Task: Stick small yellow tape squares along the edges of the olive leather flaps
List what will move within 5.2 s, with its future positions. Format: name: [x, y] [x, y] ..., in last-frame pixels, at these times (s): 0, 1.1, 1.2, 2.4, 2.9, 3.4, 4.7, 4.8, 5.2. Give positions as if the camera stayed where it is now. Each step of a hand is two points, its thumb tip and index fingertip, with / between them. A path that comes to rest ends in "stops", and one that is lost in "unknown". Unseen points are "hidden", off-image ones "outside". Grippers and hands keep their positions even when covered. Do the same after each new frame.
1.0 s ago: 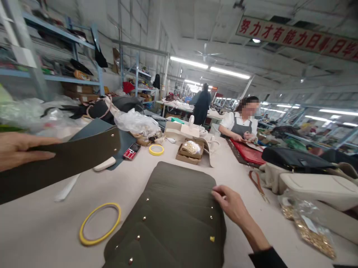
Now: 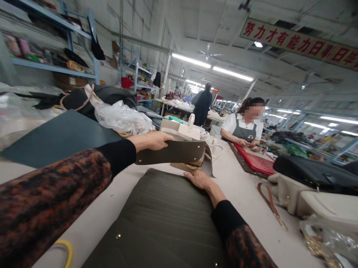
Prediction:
olive leather flap with gold studs: [169, 153] [184, 173] [183, 171] [182, 193] stops
thin yellow tape roll: [55, 258] [55, 258] [55, 258] [55, 258] [55, 258] [55, 258] outside outside hidden
left hand: [166, 146]/[172, 146] [178, 172]/[184, 169] [178, 174]/[181, 167] [124, 199]/[132, 188] outside outside unknown
right hand: [185, 173]/[186, 177] [195, 182]/[195, 179] [196, 183]/[196, 178] unknown

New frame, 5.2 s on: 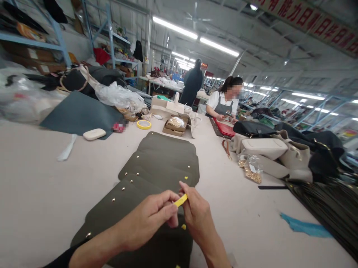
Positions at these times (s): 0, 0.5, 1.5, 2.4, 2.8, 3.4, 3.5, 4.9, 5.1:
thin yellow tape roll: [176, 203] [168, 198] [176, 177] [169, 169] [170, 173] [170, 174] [170, 174] [176, 176] [173, 175]
left hand: [178, 208]/[180, 214] [176, 215]/[178, 216] [185, 186]/[186, 191] [177, 175]/[179, 178] [175, 182]/[178, 183] [175, 182]/[178, 184] [176, 182]/[177, 184] [182, 185]/[187, 179] [180, 181]/[182, 183]
right hand: [185, 199]/[179, 185] [186, 217]/[179, 212] [194, 180]/[193, 185] [194, 172]/[193, 176] [189, 186]/[187, 191] [193, 184]/[192, 185] [192, 187]/[189, 189] [189, 184]/[185, 186] [188, 182]/[184, 184]

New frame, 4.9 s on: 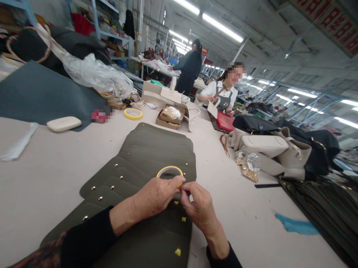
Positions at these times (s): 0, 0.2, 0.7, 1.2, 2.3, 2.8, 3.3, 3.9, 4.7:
thin yellow tape roll: [170, 178] [166, 177] [165, 173] [163, 173] [168, 177] [168, 172] [165, 170] [165, 169] [169, 176]
left hand: [177, 191]/[184, 184] [176, 185]/[177, 188] [173, 186]/[173, 189] [170, 186]/[172, 189] [176, 188]/[186, 173] [177, 182]/[177, 187] [173, 182]/[173, 184] [173, 180]/[173, 182] [177, 185]/[185, 171]
right hand: [186, 190]/[181, 194] [185, 188]/[180, 190] [187, 173]/[185, 176] [188, 174]/[188, 169] [185, 189]/[179, 186] [185, 184]/[182, 186] [187, 172]/[186, 175] [189, 176]/[185, 177] [188, 185]/[183, 182]

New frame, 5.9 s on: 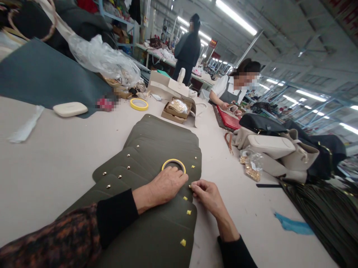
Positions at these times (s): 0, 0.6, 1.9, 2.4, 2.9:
thin yellow tape roll: [174, 170] [173, 169] [176, 169] [183, 166] [173, 158]
left hand: [182, 182]/[182, 184] [182, 183]/[181, 184] [184, 181]/[190, 173] [190, 174]/[189, 177] [182, 168]/[182, 171]
right hand: [192, 185]/[191, 188] [196, 187]/[193, 185] [192, 181]/[187, 183] [199, 171]/[198, 175] [201, 168]/[199, 170]

